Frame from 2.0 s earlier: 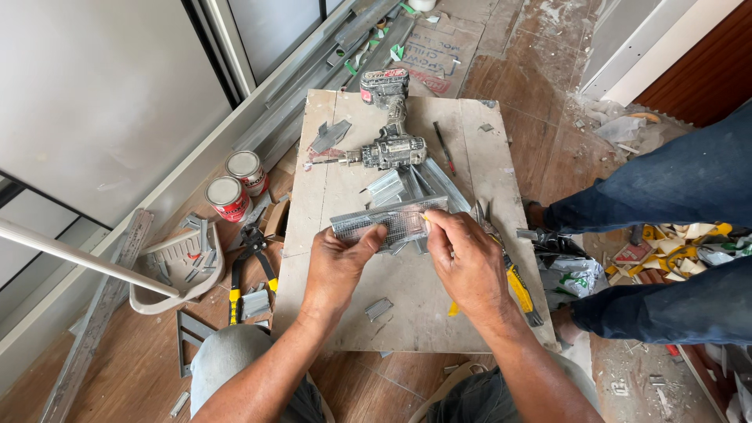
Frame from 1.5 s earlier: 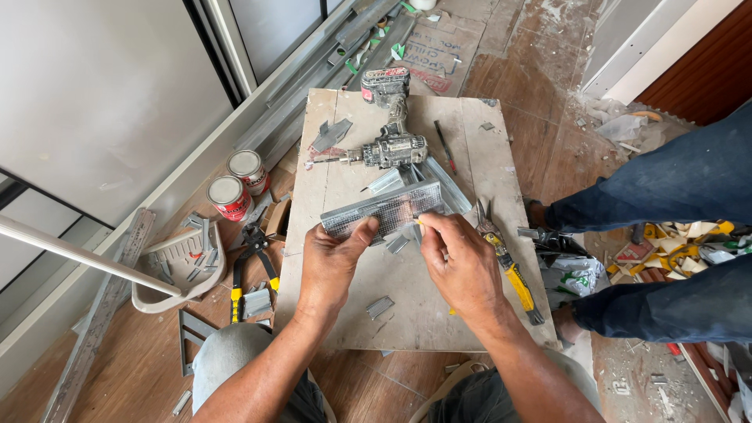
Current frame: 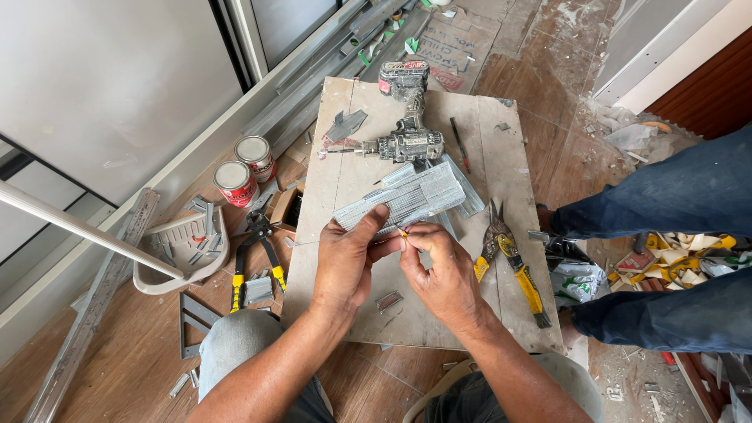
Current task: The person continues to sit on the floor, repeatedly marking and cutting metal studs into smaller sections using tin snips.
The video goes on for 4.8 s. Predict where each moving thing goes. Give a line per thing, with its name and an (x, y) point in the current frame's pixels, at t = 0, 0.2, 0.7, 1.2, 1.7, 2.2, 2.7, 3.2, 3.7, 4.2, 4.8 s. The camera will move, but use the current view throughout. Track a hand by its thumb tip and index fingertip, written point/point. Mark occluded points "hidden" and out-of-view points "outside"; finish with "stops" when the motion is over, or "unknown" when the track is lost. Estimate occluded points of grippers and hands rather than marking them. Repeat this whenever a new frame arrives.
flat metal template piece: (370, 209) (370, 210) (369, 209) (368, 208) (374, 208) (374, 209) (375, 210) (376, 209) (375, 210) (376, 210) (383, 218)
short yellow pencil: (404, 233) (403, 232) (403, 234) (402, 234) (388, 242) (389, 243) (390, 243) (390, 243) (391, 242) (391, 244) hidden
left hand: (390, 205)/(382, 210) (389, 205)/(382, 209) (387, 206)/(382, 210) (384, 204)/(380, 204) (385, 213)/(381, 214) (389, 212)/(385, 211) (392, 211)/(387, 209) (390, 215)/(385, 212) (391, 209)/(388, 210) (393, 207)/(388, 206) (403, 230)/(398, 230)
right hand: (406, 237)/(411, 239) (404, 236)/(409, 238) (403, 238)/(409, 240) (403, 243)/(413, 242) (388, 244)/(393, 246) (389, 245)/(394, 248) (391, 245)/(395, 248) (395, 245)/(398, 250) (392, 245)/(396, 248) (395, 244)/(397, 249) (469, 242)/(451, 237)

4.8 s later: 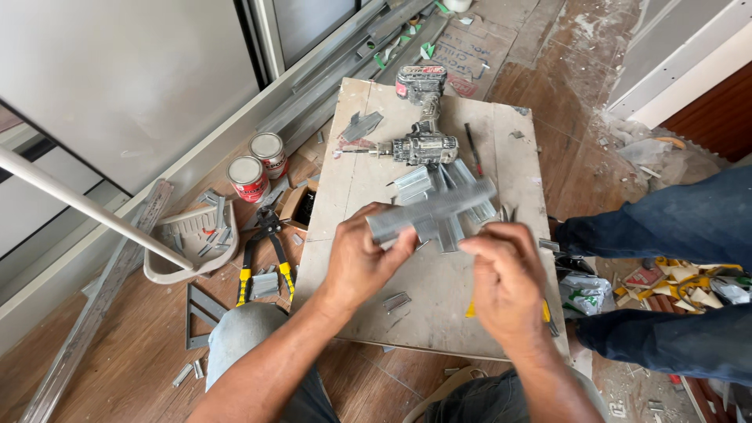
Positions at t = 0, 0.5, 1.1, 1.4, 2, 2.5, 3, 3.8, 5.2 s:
perforated metal stud section: (435, 209) (446, 258) (426, 227) (423, 233) (403, 233) (425, 253) (430, 258) (436, 260) (424, 257)
flat metal template piece: (398, 220) (418, 256) (417, 214) (422, 214) (401, 202) (416, 222) (425, 228) (422, 225) (406, 216)
left hand: (418, 233)/(412, 232) (432, 263)/(428, 269) (434, 237)/(406, 202) (429, 233)/(424, 221) (414, 221)/(403, 215) (433, 246)/(425, 229) (441, 253)/(435, 233) (442, 255)/(439, 236) (417, 249)/(426, 220)
right hand: (483, 247)/(466, 242) (451, 266)/(455, 249) (434, 253)/(437, 257) (421, 252)/(421, 251) (477, 255)/(465, 224) (478, 248)/(471, 235) (482, 245)/(468, 240) (499, 238)/(489, 226) (478, 258)/(489, 242)

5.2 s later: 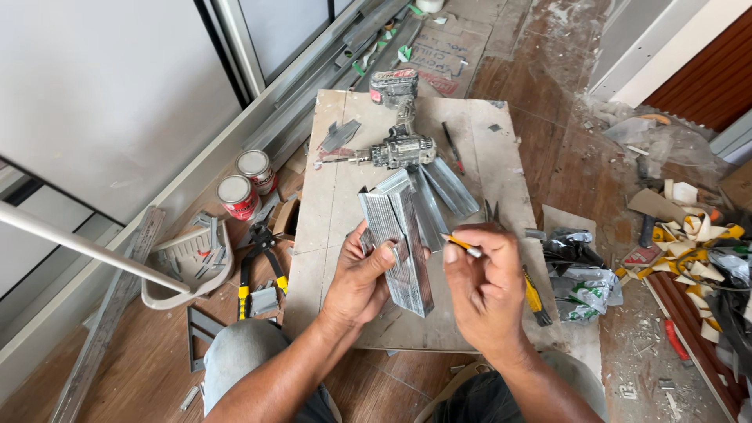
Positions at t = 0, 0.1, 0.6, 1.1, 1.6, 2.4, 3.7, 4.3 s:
perforated metal stud section: (402, 257) (392, 251) (394, 252) (393, 252) (393, 245) (393, 253) (372, 237) (435, 222)
flat metal template piece: (381, 220) (366, 214) (372, 215) (370, 218) (375, 212) (373, 218) (374, 213) (356, 241)
short yellow pencil: (462, 244) (448, 257) (427, 256) (426, 257) (448, 258) (423, 259) (417, 299) (417, 299)
left hand: (392, 251)/(402, 221) (383, 246)/(389, 214) (388, 245)/(394, 217) (390, 247)/(395, 218) (384, 241)/(391, 212) (387, 250)/(388, 218) (384, 223)/(383, 207) (356, 233)/(351, 221)
right hand: (452, 254)/(463, 237) (439, 266)/(445, 252) (425, 267)/(428, 251) (424, 269)/(425, 255) (441, 264)/(443, 255) (425, 269)/(426, 253) (420, 228)/(431, 201) (476, 205)/(469, 200)

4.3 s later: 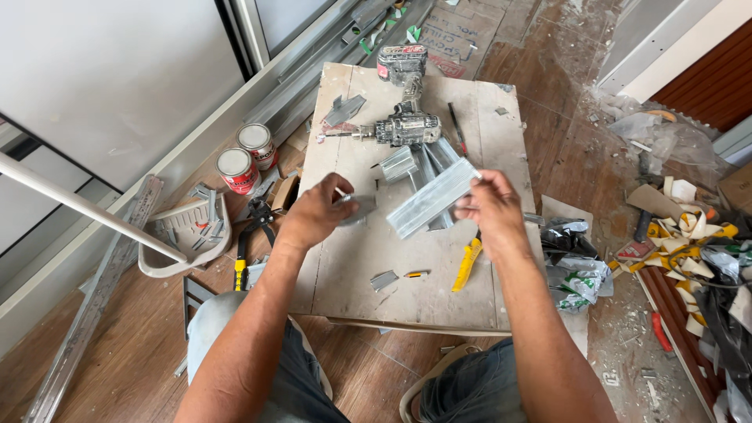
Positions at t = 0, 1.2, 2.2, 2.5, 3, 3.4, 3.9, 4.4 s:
perforated metal stud section: (434, 199) (376, 178) (405, 206) (410, 216) (416, 214) (374, 181) (412, 203) (413, 226)
flat metal template piece: (355, 208) (316, 240) stops
yellow-handled tin snips: (476, 243) (484, 226) (464, 263) (422, 268) (410, 267) (429, 255) (418, 255) (419, 277)
left hand: (354, 206)/(350, 194) (376, 214)/(353, 163) (407, 225)/(421, 206) (418, 238)/(431, 229) (418, 239)/(424, 229) (377, 218)/(372, 189) (418, 230)/(413, 221) (413, 260)/(423, 233)
right hand: (476, 184)/(470, 178) (454, 227)/(483, 206) (518, 316)/(443, 262) (492, 310)/(406, 269) (443, 313)/(383, 286) (468, 311)/(396, 288) (398, 311)/(470, 241) (431, 336)/(395, 288)

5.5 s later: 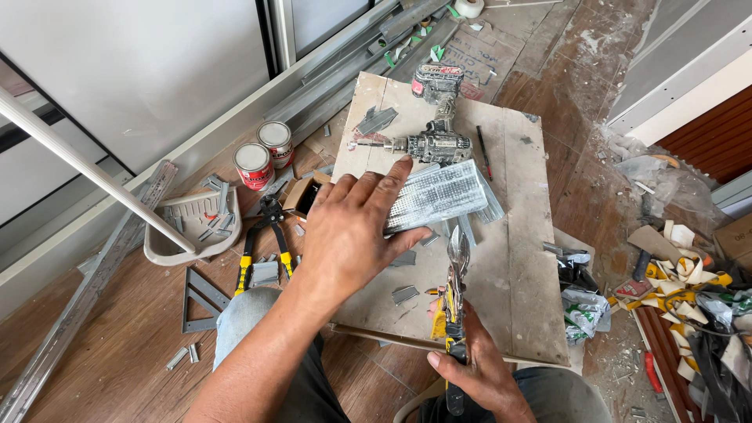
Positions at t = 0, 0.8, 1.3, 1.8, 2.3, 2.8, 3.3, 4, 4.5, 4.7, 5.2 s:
perforated metal stud section: (425, 197) (423, 218) (426, 225) (428, 225) (424, 226) (426, 221) (431, 226) (422, 222) (408, 242) (414, 245) (429, 242)
yellow-handled tin snips: (455, 286) (450, 289) (447, 289) (448, 288) (445, 287) (446, 282) (450, 283) (438, 287) (427, 302) (425, 303) (432, 297)
left hand: (430, 232)/(405, 159) (427, 256)/(400, 203) (428, 262)/(402, 211) (429, 265)/(409, 209) (428, 264)/(403, 213) (396, 228)/(400, 211) (404, 227)/(409, 204) (431, 258)/(401, 207) (407, 276)/(394, 221) (384, 249)/(397, 221) (403, 245)/(411, 219)
right hand: (433, 351)/(433, 309) (433, 355)/(437, 303) (432, 353)/(434, 304) (434, 344)/(441, 295) (430, 338)/(433, 305) (440, 330)/(440, 305) (438, 329)/(439, 314) (426, 324)/(435, 322) (411, 347)/(410, 332) (408, 341)/(411, 336) (412, 334)/(414, 325)

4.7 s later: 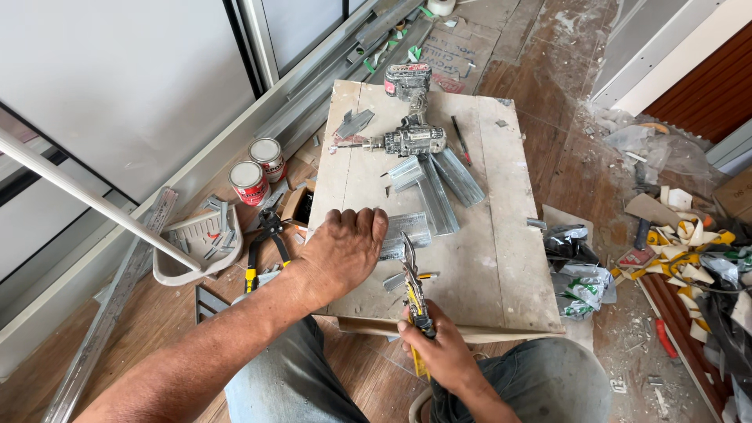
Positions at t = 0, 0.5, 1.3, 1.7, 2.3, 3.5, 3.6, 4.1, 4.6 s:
perforated metal stud section: (394, 233) (405, 228) (409, 235) (402, 238) (402, 234) (398, 246) (397, 245) (379, 220) (387, 226)
yellow-handled tin snips: (414, 288) (419, 281) (414, 286) (410, 287) (412, 283) (406, 286) (405, 284) (426, 276) (425, 281)
left hand: (367, 240)/(376, 212) (381, 233)/(387, 208) (384, 236)/(390, 214) (378, 244)/(384, 217) (379, 238)/(384, 212) (377, 245)/(382, 222) (375, 246)/(381, 223) (382, 224)/(375, 233) (375, 235)/(374, 242)
right hand: (400, 325)/(403, 320) (404, 318)/(405, 310) (397, 320)/(398, 320) (394, 325)/(393, 315) (393, 315)/(398, 328) (385, 312)/(389, 322) (385, 312)/(391, 321) (413, 312)/(411, 303) (417, 319)/(416, 313)

